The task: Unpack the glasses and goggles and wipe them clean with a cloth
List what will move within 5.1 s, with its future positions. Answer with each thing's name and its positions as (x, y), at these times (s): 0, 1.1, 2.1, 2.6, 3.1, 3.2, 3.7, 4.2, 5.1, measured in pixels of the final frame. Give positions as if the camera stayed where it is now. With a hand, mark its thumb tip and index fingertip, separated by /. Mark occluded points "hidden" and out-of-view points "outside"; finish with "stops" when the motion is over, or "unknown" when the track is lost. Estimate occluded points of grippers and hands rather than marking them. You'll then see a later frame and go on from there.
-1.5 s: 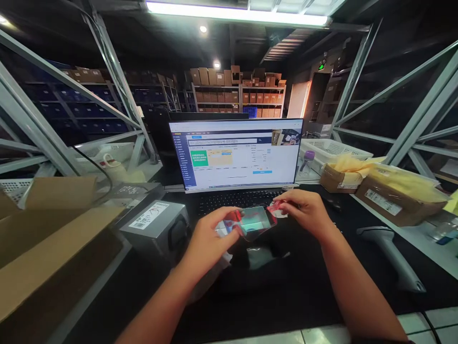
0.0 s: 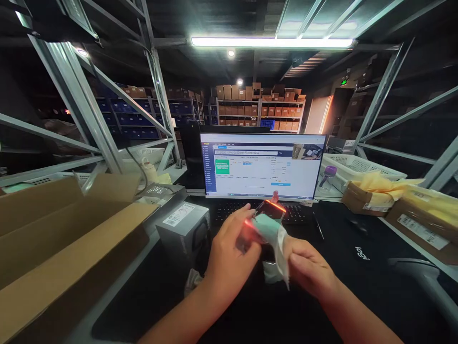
red-framed mirrored sports glasses: (262, 226) (277, 233) (272, 230) (273, 239) (280, 245) (282, 251) (283, 251) (285, 245) (282, 240)
white cleaning cloth: (280, 250) (287, 226) (290, 232) (286, 244) (284, 250) (284, 251) (287, 257) (296, 248) (304, 246)
left hand: (249, 238)/(255, 212) (265, 249)/(277, 224) (258, 242)/(260, 211) (261, 251)/(264, 211) (266, 260)/(276, 218) (268, 265)/(283, 224) (266, 269)/(287, 230) (264, 264)/(284, 227) (262, 259)/(278, 223)
right hand: (294, 252)/(288, 271) (288, 234)/(308, 245) (298, 216)/(299, 214) (277, 249)/(275, 230) unknown

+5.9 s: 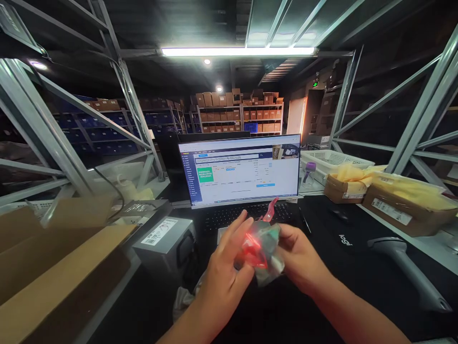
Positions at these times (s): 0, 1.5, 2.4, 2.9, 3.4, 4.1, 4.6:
red-framed mirrored sports glasses: (259, 243) (253, 249) (254, 233) (254, 255) (243, 266) (254, 227) (244, 231)
white cleaning cloth: (270, 256) (270, 231) (240, 241) (282, 213) (272, 268) (265, 229) (251, 246)
left hand: (246, 257)/(248, 221) (237, 256)/(253, 228) (241, 253)/(253, 225) (237, 266)/(263, 241) (235, 258)/(250, 240) (246, 259)/(236, 220) (249, 257)/(239, 225)
right hand: (267, 249)/(264, 245) (290, 235)/(275, 230) (259, 255)/(236, 252) (291, 212)/(287, 203) (278, 269)/(272, 277) (263, 235)/(282, 240) (251, 259)/(267, 267)

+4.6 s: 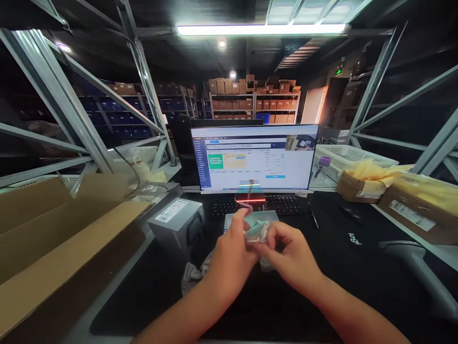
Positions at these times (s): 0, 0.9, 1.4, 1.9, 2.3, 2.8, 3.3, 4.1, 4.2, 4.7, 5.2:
red-framed mirrored sports glasses: (252, 218) (254, 216) (269, 225) (262, 208) (271, 220) (260, 209) (277, 224) (261, 228) (269, 206) (262, 227) (266, 215)
white cleaning cloth: (259, 232) (260, 227) (294, 222) (269, 220) (286, 226) (261, 225) (295, 212) (273, 203) (257, 214) (268, 206) (294, 206)
left hand: (255, 243)/(247, 211) (245, 239)/(251, 210) (245, 246)/(269, 228) (258, 227)/(255, 217) (266, 236)/(269, 230) (256, 230)/(254, 224) (261, 235)/(266, 231) (256, 236)/(260, 230) (255, 233)/(258, 227) (257, 232)/(262, 225) (256, 232)/(253, 228)
right hand: (258, 244)/(274, 254) (259, 231)/(273, 242) (283, 210)/(301, 217) (264, 225)/(280, 234) (285, 213)/(300, 224) (257, 233)/(276, 239) (299, 198)/(307, 210) (278, 237)/(260, 221) (271, 241)/(250, 223) (274, 227)/(259, 211) (296, 199)/(295, 198)

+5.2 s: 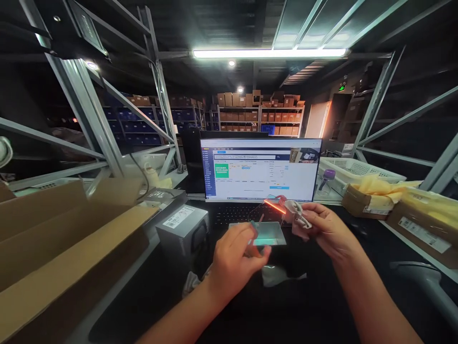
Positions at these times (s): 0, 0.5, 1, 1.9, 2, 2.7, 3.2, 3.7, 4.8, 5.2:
red-framed mirrored sports glasses: (270, 226) (274, 233) (279, 235) (287, 240) (288, 241) (277, 243) (282, 243) (274, 240) (260, 225) (273, 226)
white cleaning cloth: (298, 218) (275, 241) (282, 247) (284, 227) (288, 226) (276, 258) (285, 268) (307, 267) (272, 232) (280, 232)
left hand: (260, 242)/(258, 238) (264, 250)/(266, 245) (264, 255)/(266, 258) (268, 259)/(273, 259) (267, 260)/(273, 259) (274, 257)/(263, 263) (264, 255)/(266, 258) (262, 246)/(265, 243) (261, 240)/(254, 238) (267, 248)/(265, 240)
right hand: (300, 211)/(299, 209) (272, 237)/(267, 237) (272, 238)/(275, 234) (291, 217)/(294, 230) (294, 219)/(298, 228) (268, 255)/(267, 249) (276, 262)/(277, 259) (310, 254)/(295, 243) (277, 242)/(285, 240) (272, 240)/(300, 254)

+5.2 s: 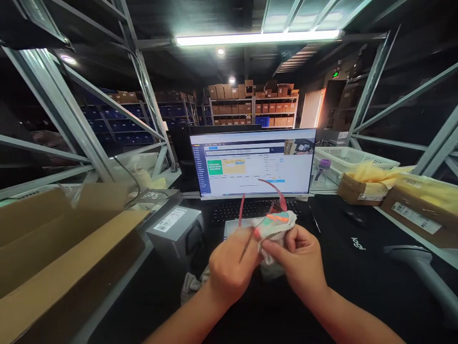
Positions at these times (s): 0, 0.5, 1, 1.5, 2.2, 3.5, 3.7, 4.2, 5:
red-framed mirrored sports glasses: (268, 224) (272, 231) (256, 231) (236, 214) (276, 222) (270, 240) (265, 238) stops
white cleaning cloth: (275, 229) (302, 220) (282, 227) (249, 254) (303, 219) (297, 223) (286, 213) (291, 210) (284, 214)
left hand: (262, 246)/(260, 238) (261, 246)/(262, 248) (255, 243)/(250, 247) (241, 227)/(234, 226) (255, 252)/(244, 259) (239, 242)/(242, 237) (237, 248)/(242, 238) (234, 244)/(241, 232) (233, 241)/(242, 223)
right hand: (266, 239)/(296, 250) (304, 208)/(320, 216) (280, 232)/(296, 232) (252, 271)/(250, 267) (306, 224)/(315, 225) (303, 232)/(313, 232) (295, 224)/(302, 227) (296, 220)/(299, 216) (291, 219)/(283, 219)

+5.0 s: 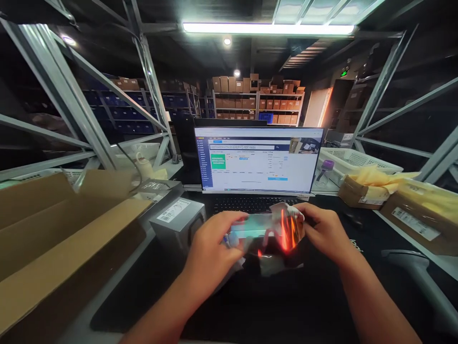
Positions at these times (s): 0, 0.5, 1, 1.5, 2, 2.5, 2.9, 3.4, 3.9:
red-framed mirrored sports glasses: (266, 233) (271, 241) (280, 239) (281, 240) (266, 224) (271, 216) (271, 215) (248, 194) (276, 233)
white cleaning cloth: (288, 212) (280, 209) (281, 207) (274, 210) (276, 217) (275, 236) (272, 230) (318, 226) (298, 210)
left hand: (237, 236)/(247, 218) (248, 240)/(250, 224) (255, 251)/(259, 256) (261, 256)/(263, 265) (252, 238)/(252, 246) (259, 237)/(260, 241) (256, 232)/(258, 228) (235, 212)/(237, 219) (248, 241)/(243, 251)
right hand: (294, 218)/(287, 217) (280, 218)/(284, 215) (279, 215)/(284, 214) (274, 216)/(277, 220) (276, 208)/(273, 218) (282, 229)/(277, 245) (264, 236)/(258, 246) (326, 229)/(331, 230) (295, 215)/(294, 222)

